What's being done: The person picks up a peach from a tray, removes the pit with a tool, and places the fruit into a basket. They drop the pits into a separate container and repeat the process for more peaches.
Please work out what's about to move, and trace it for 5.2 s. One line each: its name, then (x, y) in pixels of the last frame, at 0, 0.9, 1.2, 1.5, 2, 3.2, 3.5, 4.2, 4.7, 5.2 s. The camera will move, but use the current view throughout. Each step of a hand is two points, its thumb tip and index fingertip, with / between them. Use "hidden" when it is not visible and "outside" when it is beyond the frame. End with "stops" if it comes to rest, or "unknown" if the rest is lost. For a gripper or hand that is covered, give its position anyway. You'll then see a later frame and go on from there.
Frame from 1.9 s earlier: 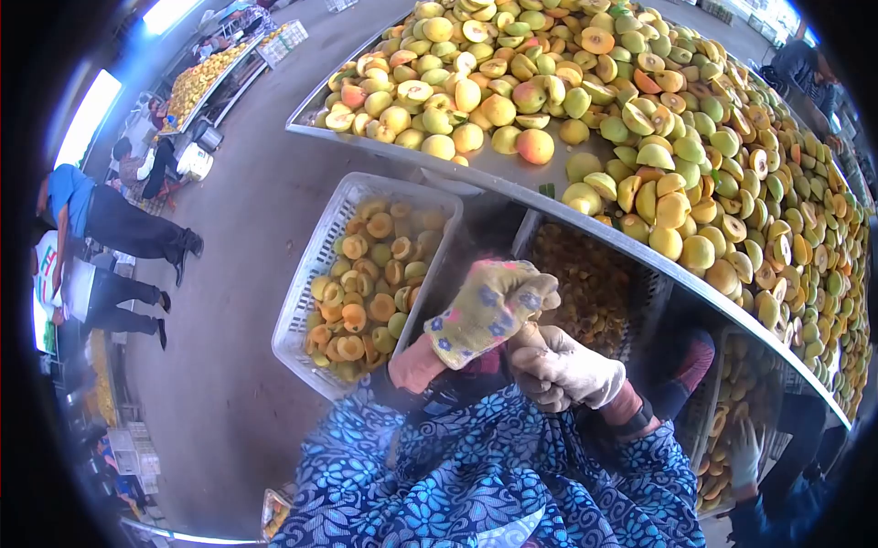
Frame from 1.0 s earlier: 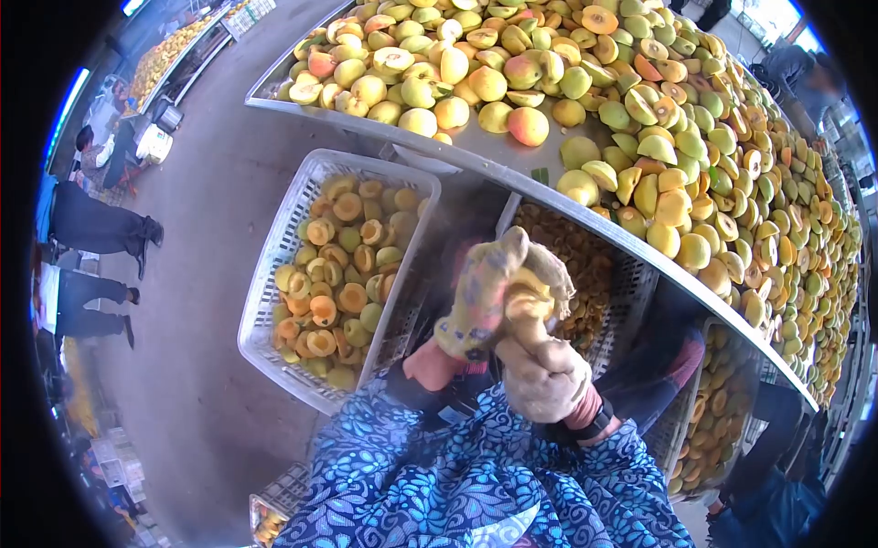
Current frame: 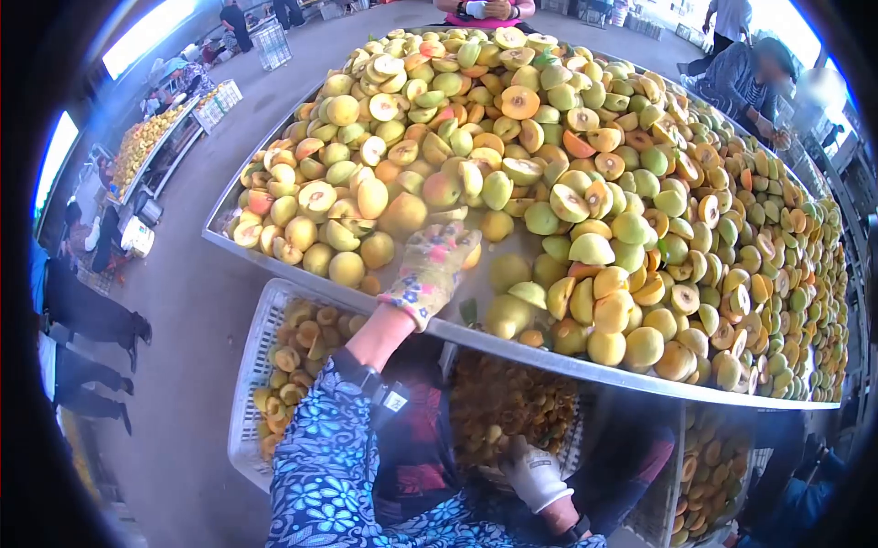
wooden-handled pitting tool: (510, 449) (491, 493) (530, 485) (474, 495) (469, 498) (523, 454) (531, 442) (460, 477) (431, 501) (440, 499)
red-blushed peach half: (465, 252) (465, 462) (452, 458) (459, 475) (463, 486) hidden hidden hidden hidden hidden
pale yellow peach half: hidden hidden hidden hidden hidden hidden hidden (384, 422) (400, 495) (420, 494)
left hand: (461, 276)/(471, 234) (487, 468)/(484, 444) (443, 444)/(467, 428) (417, 450)/(463, 441) (434, 464)/(473, 460) (285, 352)/(271, 325) (351, 240)/(323, 224) (325, 398)/(381, 373) (365, 479)/(402, 456) (410, 480)/(433, 470)
right hand: (500, 467)/(508, 448) (489, 515)/(483, 518) (506, 502)/(506, 501) (462, 511)/(475, 499) (461, 514)/(467, 499) (514, 471)/(521, 464) (521, 455)/(524, 454) (444, 498)/(464, 489) (411, 521)/(425, 501) (425, 518)/(428, 498)

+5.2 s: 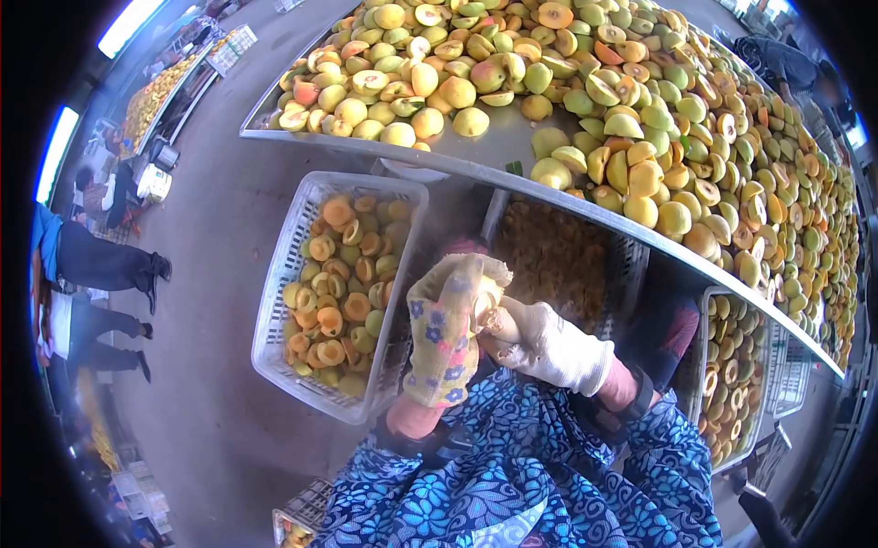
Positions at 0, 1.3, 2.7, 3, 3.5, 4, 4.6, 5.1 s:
wooden-handled pitting tool: (499, 323) (577, 300) (541, 302) (531, 318) (525, 328) (533, 322) (532, 322) (516, 314)
yellow peach half: (369, 81) (369, 81) (522, 260) (514, 283) (518, 293) (534, 285) (532, 289) (520, 281)
left hand: (481, 269)/(499, 273) (370, 228)/(352, 196) (475, 227)/(522, 229) (465, 244)/(519, 251) (483, 268)/(521, 253) (523, 257)/(536, 257) (549, 270)/(558, 293) (531, 250)/(542, 273)
right hand: (483, 345)/(485, 328) (573, 319)/(585, 314) (519, 326)/(534, 314) (510, 341)/(520, 320) (513, 353)/(509, 347) (522, 350)/(515, 360) (541, 344)/(540, 366) (516, 331)/(524, 356)

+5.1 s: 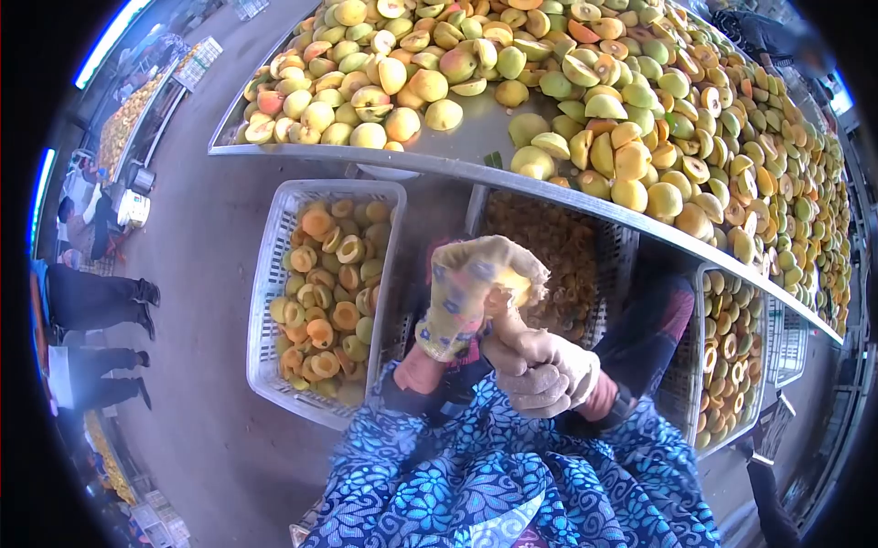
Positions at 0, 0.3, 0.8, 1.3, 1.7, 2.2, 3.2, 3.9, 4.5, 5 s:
wooden-handled pitting tool: (508, 323) (566, 311) (546, 329) (548, 309) (551, 287) (554, 249) (516, 335) (508, 341) (511, 342) (568, 305)
yellow peach half: (509, 288) (488, 266) hidden hidden hidden hidden hidden hidden hidden hidden
yellow peach half: (392, 75) (392, 75) (392, 75) (392, 75) (405, 73) (520, 257) (504, 304) (503, 319) (507, 320) (525, 340)
left hand: (518, 257)/(532, 278) (457, 211)/(497, 223) (329, 219)/(312, 203) (396, 87)/(385, 56) (403, 88)/(406, 54) (507, 285)/(515, 253) (472, 274)/(504, 276) (502, 285)/(504, 302) (507, 278)/(516, 301) (519, 344)/(519, 307)
right hand: (510, 342)/(520, 366) (576, 346)/(584, 363) (547, 344)/(553, 329) (526, 344)/(535, 334) (528, 348)/(533, 336) (536, 267)/(516, 268) (501, 361)/(506, 341) (503, 356)/(505, 347) (501, 357)/(503, 348) (568, 330)/(547, 314)

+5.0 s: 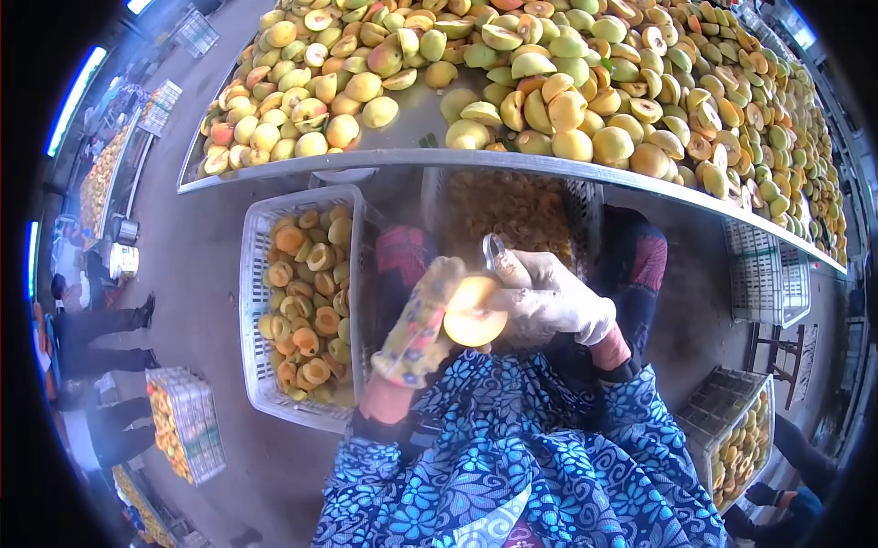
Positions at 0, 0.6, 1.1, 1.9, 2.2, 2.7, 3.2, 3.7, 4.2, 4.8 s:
wooden-handled pitting tool: (505, 266) (494, 292) (494, 284) (465, 282) (477, 266) (475, 262) (471, 267) (483, 267) (477, 292) (457, 309)
yellow peach half: (475, 311) (480, 259) (465, 256) (437, 250) (448, 243) (456, 235) (463, 229) (481, 229) (489, 252) (463, 275)
left hand: (470, 316)/(461, 278) (453, 233)/(479, 224) (457, 254)/(470, 237) (408, 242)/(436, 211) (408, 232)/(442, 190) (458, 209)/(463, 196) (448, 211)/(461, 206) (466, 205)/(484, 209) (494, 243)/(499, 238) (453, 244)/(476, 256)
right hand: (506, 292)/(487, 280) (479, 307)/(483, 296) (473, 306)/(461, 296) (449, 298)/(450, 291) (465, 290)/(478, 304) (465, 273)/(462, 288) (463, 288)/(456, 282) (473, 287)/(471, 298) (487, 296)/(500, 313) (467, 317)/(482, 342)

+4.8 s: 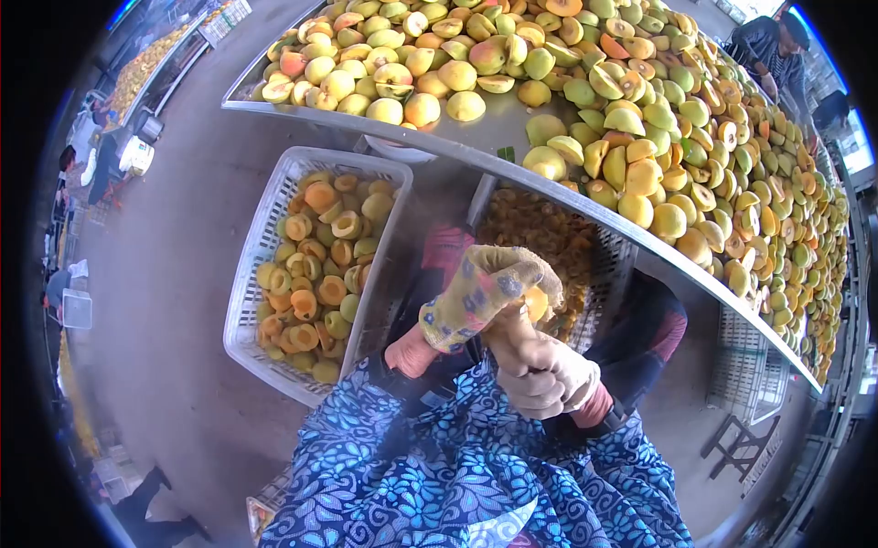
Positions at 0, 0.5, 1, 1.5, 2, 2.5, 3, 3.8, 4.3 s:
wooden-handled pitting tool: (514, 333) (561, 302) (544, 315) (539, 307) (543, 337) (544, 326) (524, 312) (540, 322) (566, 319)
yellow peach half: (532, 303) (441, 243) hidden hidden hidden hidden hidden hidden hidden
yellow peach half: hidden hidden hidden hidden hidden (443, 195) (480, 266) (522, 291) (518, 292)
left hand: (540, 273)/(545, 288) (416, 195)/(457, 204) (344, 186)/(321, 162) (421, 119)/(400, 92) (504, 151)/(487, 120) (386, 137)/(459, 137) (413, 205)/(491, 193) (514, 281)/(524, 265) (469, 244)/(514, 243)
right hand: (526, 345)/(525, 370) (553, 331)/(547, 345) (527, 330)/(530, 324) (530, 316)/(528, 307) (522, 346)/(527, 345) (529, 351)/(535, 348) (496, 349)/(503, 337) (518, 329)/(532, 301) (545, 343)/(545, 329)

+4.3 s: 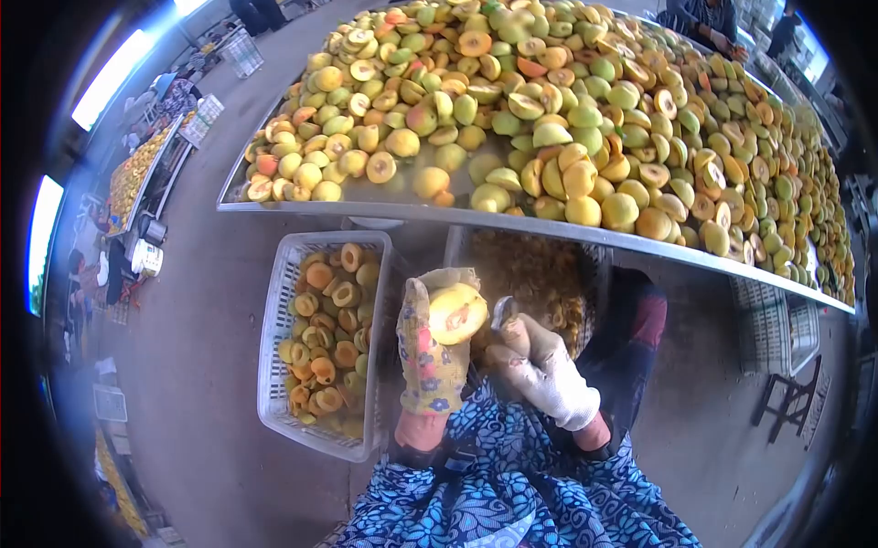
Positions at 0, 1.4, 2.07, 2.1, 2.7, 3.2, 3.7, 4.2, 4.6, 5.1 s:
wooden-handled pitting tool: (510, 327) (493, 334) (493, 340) (493, 342) (491, 373) (490, 350) (536, 334) (526, 340) (510, 345) (517, 319)
yellow peach half: (457, 314) (492, 302) (493, 309) (497, 310) (473, 310) (448, 309) (309, 303) hidden hidden hidden
yellow-orange peach half: (432, 182) (432, 182) (432, 182) (432, 182) (432, 182) (432, 182) (432, 182) (432, 182) (433, 183) (387, 195)
left hand: (404, 285)/(446, 275) (481, 273)/(500, 284) (495, 288)/(505, 289) (498, 289)/(508, 292) (520, 334)/(526, 337) (423, 263)/(471, 285) (313, 275)/(317, 271) (341, 255)/(338, 241) (431, 172)/(424, 154) (339, 165)/(390, 152)
right hand: (494, 351)/(497, 340) (481, 359)/(480, 370) (485, 358)/(508, 376) (488, 359)/(512, 378) (508, 381)/(506, 409) (507, 374)/(506, 391) (522, 351)/(528, 336) (506, 361)/(514, 354) (500, 366)/(510, 345) (509, 337)/(510, 334)

